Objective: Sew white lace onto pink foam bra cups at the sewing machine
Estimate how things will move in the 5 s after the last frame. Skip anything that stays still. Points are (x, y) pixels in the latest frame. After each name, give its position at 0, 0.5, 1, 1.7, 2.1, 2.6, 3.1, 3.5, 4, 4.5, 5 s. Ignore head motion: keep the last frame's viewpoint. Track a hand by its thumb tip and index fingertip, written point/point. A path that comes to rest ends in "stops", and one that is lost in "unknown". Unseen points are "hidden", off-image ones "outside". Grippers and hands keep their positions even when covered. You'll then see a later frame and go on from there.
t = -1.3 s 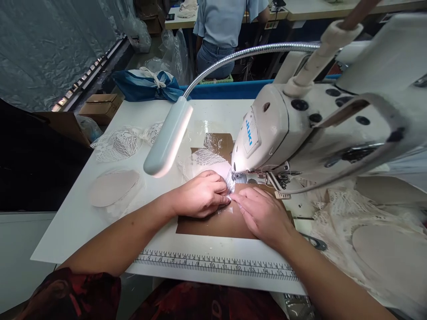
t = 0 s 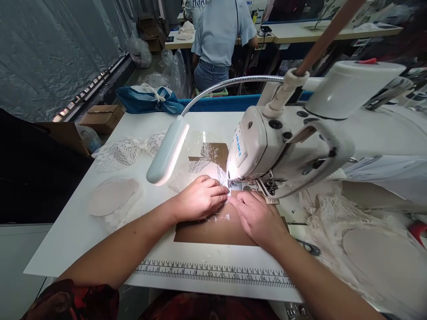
pink foam bra cup with white lace: (210, 177) (208, 173) (203, 173) (189, 169) stops
pink foam bra cup with white lace: (113, 198) (113, 198) (113, 198) (108, 207) (211, 245) (220, 227) (221, 227) (218, 223) (212, 215) (210, 214) (209, 210)
left hand: (225, 203)/(228, 200) (223, 194)/(227, 187) (209, 177)/(212, 169) (111, 196)/(105, 197) (214, 229)/(217, 214) (218, 199)/(224, 187) (226, 209)/(229, 199) (225, 209)/(229, 191) (217, 201)/(226, 191) (227, 216)/(228, 203) (224, 211)/(228, 198)
right hand: (243, 207)/(228, 197) (246, 202)/(229, 192) (242, 201)/(229, 194) (239, 203)/(230, 195) (240, 216)/(233, 214) (234, 214)/(232, 211) (235, 208)/(230, 199) (235, 205)/(231, 193) (239, 201)/(233, 192) (247, 201)/(233, 197) (243, 206)/(228, 195)

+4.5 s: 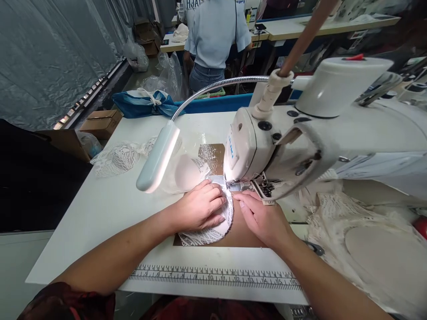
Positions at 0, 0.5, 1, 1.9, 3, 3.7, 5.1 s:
pink foam bra cup with white lace: (209, 216) (208, 212) (208, 208) (209, 202) (207, 187) (206, 184) (208, 182)
left hand: (225, 218)/(226, 204) (222, 213)/(226, 199) (221, 205)/(230, 199) (219, 202)/(230, 194) (221, 216)/(225, 198) (215, 198)/(209, 205) (221, 206)/(228, 192)

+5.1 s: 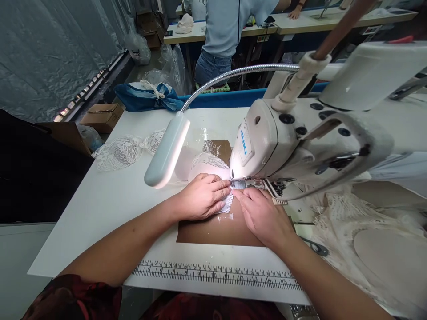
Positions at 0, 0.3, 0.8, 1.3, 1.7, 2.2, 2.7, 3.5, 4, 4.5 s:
pink foam bra cup with white lace: (212, 179) (211, 179) (211, 180) (210, 179) (210, 179) (210, 179) (210, 177) (206, 170) (202, 174) (205, 191)
left hand: (226, 204)/(233, 190) (224, 207)/(231, 196) (224, 213)/(231, 207) (226, 215)/(231, 210) (225, 215)/(232, 210) (225, 218)/(230, 214) (228, 203)/(234, 194) (226, 192)/(232, 186) (227, 205)/(221, 184) (229, 210)/(230, 195)
right hand: (249, 201)/(233, 191) (247, 209)/(231, 200) (247, 218)/(231, 214) (246, 219)/(230, 214) (247, 215)/(232, 210) (244, 215)/(231, 210) (245, 216)/(233, 212) (252, 205)/(233, 191) (248, 203)/(234, 191) (247, 203)/(235, 195)

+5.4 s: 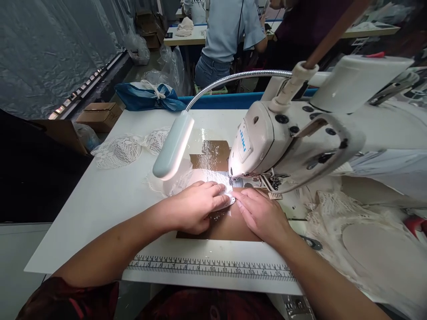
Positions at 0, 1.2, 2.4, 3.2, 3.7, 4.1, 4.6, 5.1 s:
pink foam bra cup with white lace: (204, 187) (196, 187) (202, 188) (203, 183) (202, 178) (201, 177) (201, 172) (195, 179)
small black thread snips: (311, 243) (311, 243) (311, 243) (311, 243) (311, 243) (311, 243) (311, 243) (275, 233)
left hand: (214, 215)/(230, 199) (225, 189)/(211, 197) (222, 206)/(217, 205) (227, 203)/(231, 192) (223, 196)/(230, 187) (218, 195)/(227, 189) (215, 188)/(223, 179) (211, 193)/(213, 196)
right hand: (242, 201)/(231, 193) (226, 202)/(226, 194) (238, 213)/(233, 212) (239, 209)/(234, 206) (238, 206)/(232, 200) (237, 205)/(231, 199) (234, 204)/(229, 193) (285, 235)/(269, 221)

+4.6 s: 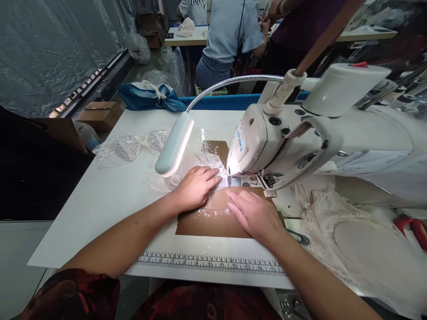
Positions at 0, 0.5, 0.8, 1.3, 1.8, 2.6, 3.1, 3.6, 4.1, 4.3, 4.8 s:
pink foam bra cup with white lace: hidden (160, 200) (160, 200) (160, 200) (160, 200) (160, 200) (160, 200) (160, 200) (160, 200) (160, 200) (174, 218)
pink foam bra cup with white lace: (200, 172) (188, 184) (209, 232) (204, 236) (199, 247) (212, 246) (215, 250) (209, 259) (211, 262) (212, 259) (241, 263)
small black thread snips: (300, 238) (270, 229) (270, 227) (265, 222) (236, 211) (240, 211) (248, 219) (237, 218) (229, 220) (235, 208) (246, 235)
left hand: (213, 186)/(222, 178) (209, 191)/(212, 195) (213, 255)/(225, 252) (211, 204)/(215, 186) (219, 214)/(223, 211) (199, 212)/(205, 205) (208, 224)/(204, 222) (218, 220)/(214, 219) (222, 222)/(218, 224) (217, 222)/(212, 227) (192, 186)/(192, 188)
right hand: (232, 203)/(227, 192) (280, 232)/(264, 219) (283, 231)/(267, 221) (260, 222)/(246, 204) (230, 214)/(222, 202) (229, 213)/(231, 217) (237, 224)/(238, 225) (235, 220)/(228, 212) (224, 220)/(220, 217) (233, 212)/(230, 204) (250, 235)/(246, 241)

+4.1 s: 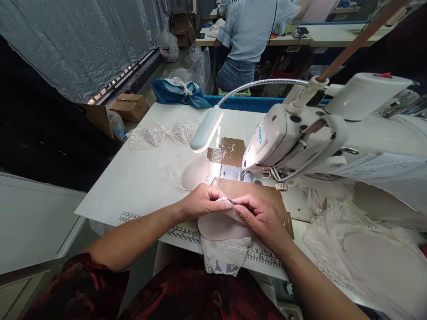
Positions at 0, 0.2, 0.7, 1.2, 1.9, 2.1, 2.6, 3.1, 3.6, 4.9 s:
pink foam bra cup with white lace: (195, 173) (195, 173) (196, 193) (209, 199) (207, 204) (208, 201) (209, 203) (207, 201) (211, 205) (218, 208)
pink foam bra cup with white lace: (223, 227) (225, 224) (246, 240) stops
small black thread snips: (240, 205) (246, 197) (253, 224) (238, 194) (244, 194) (241, 191) (238, 191) (237, 200) (242, 194) (244, 194)
left hand: (233, 206)/(228, 209) (229, 204)/(223, 209) (208, 174)/(207, 176) (221, 184)/(224, 176) (228, 194)/(225, 197) (227, 192)/(228, 195) (229, 195)/(227, 197) (208, 191)/(217, 182) (225, 196)/(228, 182) (229, 192)/(225, 194)
right hand: (235, 205)/(231, 204) (244, 200)/(241, 195) (257, 225)/(251, 229) (226, 193)/(226, 200) (234, 192)/(230, 184) (238, 192)/(230, 185) (233, 191)/(230, 191) (228, 198)/(228, 205) (230, 193)/(232, 198) (235, 193)/(240, 196)

